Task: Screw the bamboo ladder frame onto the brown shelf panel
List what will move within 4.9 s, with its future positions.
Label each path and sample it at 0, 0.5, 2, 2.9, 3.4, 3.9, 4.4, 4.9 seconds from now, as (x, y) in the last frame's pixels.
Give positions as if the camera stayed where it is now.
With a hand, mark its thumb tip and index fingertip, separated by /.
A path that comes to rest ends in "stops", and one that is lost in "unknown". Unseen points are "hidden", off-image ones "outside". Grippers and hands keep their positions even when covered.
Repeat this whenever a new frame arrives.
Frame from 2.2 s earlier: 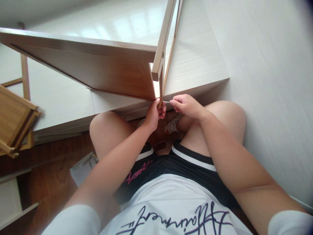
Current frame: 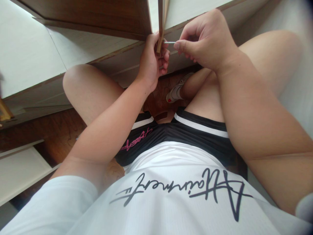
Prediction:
left hand: (153, 29)/(167, 48) (153, 31)/(166, 52) (154, 34)/(165, 52) (153, 32)/(165, 54) stops
right hand: (176, 46)/(178, 52) (175, 47)/(179, 55) (174, 53)/(179, 59) (173, 53)/(176, 59) (173, 51)/(176, 62) (173, 49)/(176, 58) (172, 49)/(173, 58) (175, 49)/(175, 57)

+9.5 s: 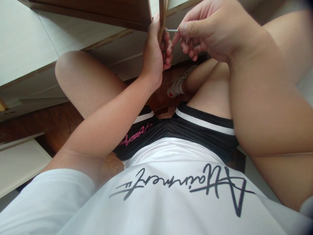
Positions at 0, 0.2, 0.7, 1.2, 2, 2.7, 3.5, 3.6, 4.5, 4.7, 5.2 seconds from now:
right hand: (178, 38)/(176, 44) (181, 29)/(175, 43) (178, 39)/(179, 45) (179, 40)/(176, 47) (181, 37)/(177, 47) (180, 37)/(176, 48) (180, 37)/(176, 46) (179, 38)/(177, 47) (178, 37)/(173, 46) (178, 36)/(173, 46) (184, 28)/(179, 45)

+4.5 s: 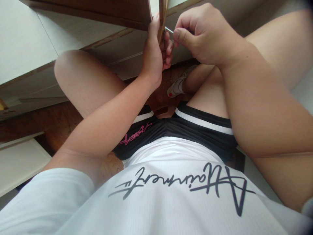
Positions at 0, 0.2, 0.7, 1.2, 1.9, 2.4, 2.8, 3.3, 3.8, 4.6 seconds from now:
right hand: (178, 37)/(173, 46) (178, 35)/(172, 45) (183, 28)/(179, 45) (180, 36)/(176, 47) (177, 37)/(173, 51) (176, 37)/(174, 52) (176, 35)/(178, 51) (177, 39)/(176, 52) (175, 41)/(174, 47) (175, 36)/(176, 52)

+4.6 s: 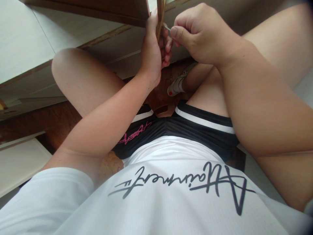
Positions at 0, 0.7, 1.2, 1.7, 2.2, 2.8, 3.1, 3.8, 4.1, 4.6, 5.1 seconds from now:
silver hex key: (168, 29) (169, 28) (169, 28) (171, 21) (173, 20) (174, 25) stops
left hand: (157, 5)/(167, 42) (154, 12)/(166, 40) (155, 11)/(167, 40) (158, 10)/(172, 40) (159, 10)/(171, 35) (160, 9)/(172, 35) (160, 9)/(173, 37) (160, 9)/(174, 36) (161, 9)/(171, 43) (159, 10)/(174, 35) (159, 9)/(173, 35)
right hand: (174, 33)/(175, 50) (175, 31)/(178, 46) (175, 32)/(177, 46) (175, 24)/(180, 41) (181, 25)/(175, 39) (179, 31)/(177, 40) (179, 32)/(177, 43) (179, 30)/(177, 40) (180, 33)/(176, 44) stops

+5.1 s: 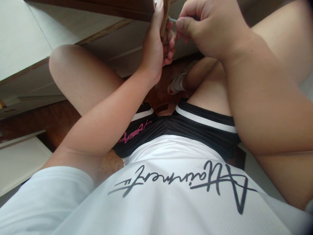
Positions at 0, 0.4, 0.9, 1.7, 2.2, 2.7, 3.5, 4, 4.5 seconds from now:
left hand: (159, 3)/(174, 31) (161, 2)/(171, 36) outside/(172, 33) (158, 0)/(171, 32) (158, 1)/(172, 33) outside/(171, 34) outside/(172, 34) stops
right hand: (181, 26)/(178, 39) (180, 29)/(178, 42) (177, 24)/(178, 36) (179, 29)/(176, 37) (178, 31)/(181, 43) (176, 31)/(181, 42) (177, 28)/(183, 39) (180, 24)/(177, 40) (180, 26)/(177, 36)

